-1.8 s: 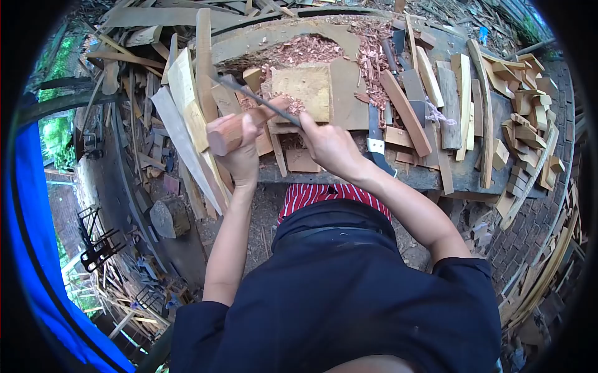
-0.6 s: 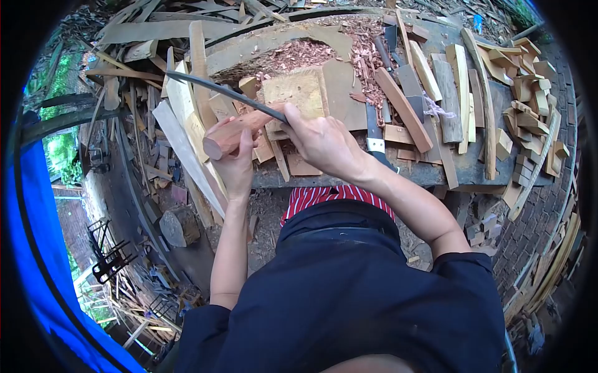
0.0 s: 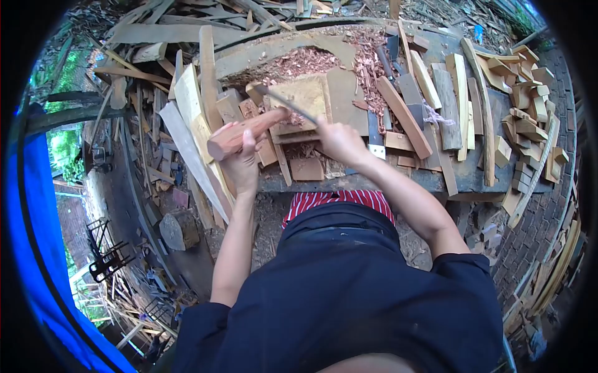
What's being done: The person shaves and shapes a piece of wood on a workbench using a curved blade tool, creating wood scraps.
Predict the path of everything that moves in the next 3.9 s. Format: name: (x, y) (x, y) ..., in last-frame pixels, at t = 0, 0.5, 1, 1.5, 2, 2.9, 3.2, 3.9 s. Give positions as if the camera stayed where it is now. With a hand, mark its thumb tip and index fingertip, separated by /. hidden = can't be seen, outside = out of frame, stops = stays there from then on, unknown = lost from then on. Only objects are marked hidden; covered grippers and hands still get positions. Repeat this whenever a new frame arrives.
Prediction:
reddish wooden handle piece: (247, 130) (247, 127) (248, 130) (249, 134) (245, 133) (263, 147) (268, 148) (263, 144)
curved dark blade tool: (294, 108) (296, 106) (282, 102) (271, 102) (269, 103) (265, 112) (298, 90) (291, 106)
left hand: (249, 129)/(230, 124) (251, 127)/(228, 124) (258, 137)/(238, 131) (256, 136)/(239, 134) (254, 134)/(239, 131) (269, 158)/(257, 139) (270, 158)/(260, 140) (266, 151)/(261, 132)
right hand: (320, 131)/(321, 117) (333, 128)/(326, 117) (317, 131)/(316, 119) (313, 132)/(308, 114) (317, 137)/(309, 120) (319, 144)/(310, 127) (333, 124)/(330, 109) (327, 128)/(320, 114)

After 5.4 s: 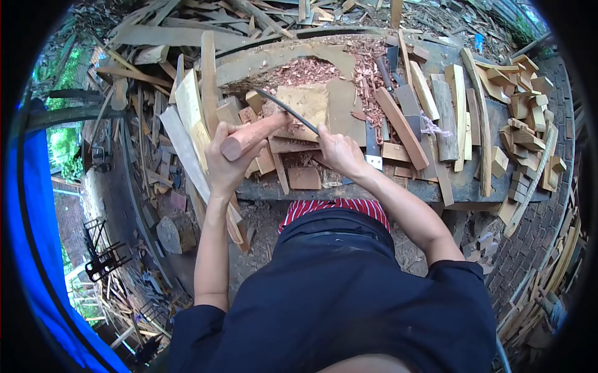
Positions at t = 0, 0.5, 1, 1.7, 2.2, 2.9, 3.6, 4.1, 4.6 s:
reddish wooden handle piece: (254, 133) (247, 136) (248, 138) (242, 132) (255, 138) (253, 132) (244, 121) (255, 135) (247, 140)
curved dark blade tool: (294, 114) (293, 114) (307, 88) (292, 114) (289, 112) (289, 114) (310, 105) (301, 104) (284, 119)
left hand: (266, 141)/(244, 131) (253, 143)/(232, 141) (215, 143)/(223, 141) (248, 135)/(234, 124) (269, 136)/(252, 128) (269, 126)/(251, 124) (224, 122)/(223, 119) (217, 142)/(234, 144) (259, 133)/(249, 129)
right hand: (323, 139)/(318, 126) (327, 139)/(324, 130) (336, 120)/(338, 122) (327, 146)/(330, 138) (322, 142)/(320, 127) (324, 141)/(319, 125) (329, 129)/(329, 125) (325, 128)/(330, 137) (316, 146)/(321, 137)

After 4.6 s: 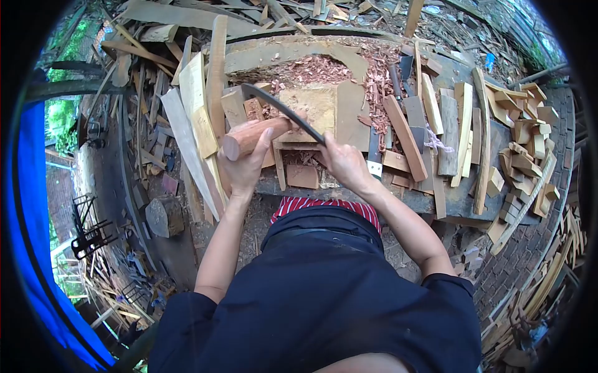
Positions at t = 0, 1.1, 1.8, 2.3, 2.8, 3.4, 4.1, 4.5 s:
reddish wooden handle piece: (254, 135) (268, 137) (274, 143) (276, 143) (276, 140) (263, 131) (266, 132) (270, 127)
curved dark blade tool: (293, 117) (286, 100) (285, 103) (292, 94) (305, 115) (297, 118) (286, 87) (284, 86)
left hand: (268, 130)/(257, 123) (280, 140)/(269, 131) (287, 148)/(274, 134) (290, 146)/(277, 132) (287, 146)/(277, 131) (268, 133)/(254, 114) (271, 132)/(258, 124) (277, 126)/(266, 120)
right hand: (323, 149)/(328, 140) (321, 143)/(327, 130) (321, 145)/(326, 131) (328, 144)/(332, 128) (333, 138)/(336, 131) (324, 150)/(327, 135) (320, 141)/(321, 127) (320, 136)/(325, 122)

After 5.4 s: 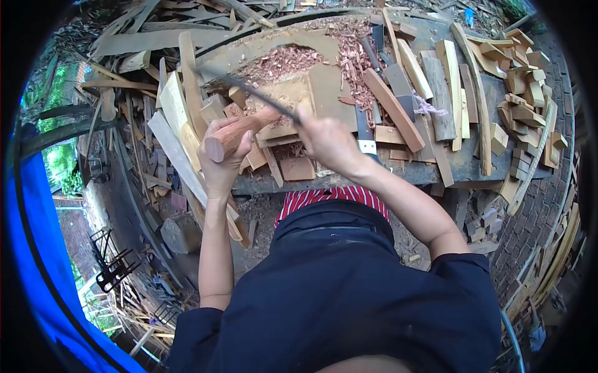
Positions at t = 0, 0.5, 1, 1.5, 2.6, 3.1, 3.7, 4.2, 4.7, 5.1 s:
curved dark blade tool: (260, 95) (282, 106) (259, 116) (259, 114) (293, 93) (266, 120) (268, 118) (282, 105) (255, 114) (276, 107)
left hand: (252, 134)/(236, 123) (250, 132)/(236, 121) (257, 147)/(243, 128) (251, 137)/(233, 124) (242, 149)/(236, 128) (242, 162)/(243, 136) (244, 159)/(245, 133) (241, 158)/(241, 132) (239, 157)/(238, 130) (241, 158)/(244, 128)
right hand: (299, 127)/(299, 113) (314, 125)/(316, 118) (303, 132)/(300, 122) (302, 128)/(292, 114) (314, 113)/(315, 109) (307, 138)/(300, 125) (309, 140)/(303, 128) (315, 131)/(313, 121) (305, 135)/(301, 123) (309, 129)/(302, 114)

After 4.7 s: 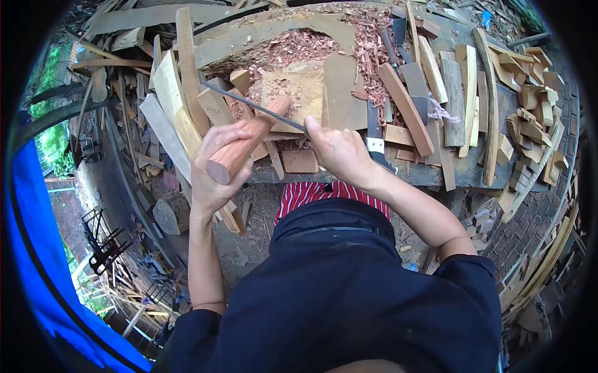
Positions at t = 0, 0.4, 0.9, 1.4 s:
curved dark blade tool: (263, 109) (286, 102) (272, 113) (292, 101)
left hand: (247, 164)/(246, 135) (249, 166)/(254, 133) (253, 157)/(254, 130) (257, 155)/(257, 127)
right hand: (319, 138)/(315, 124) (322, 129)/(315, 112) (327, 139)/(316, 124) (327, 130)/(324, 117)

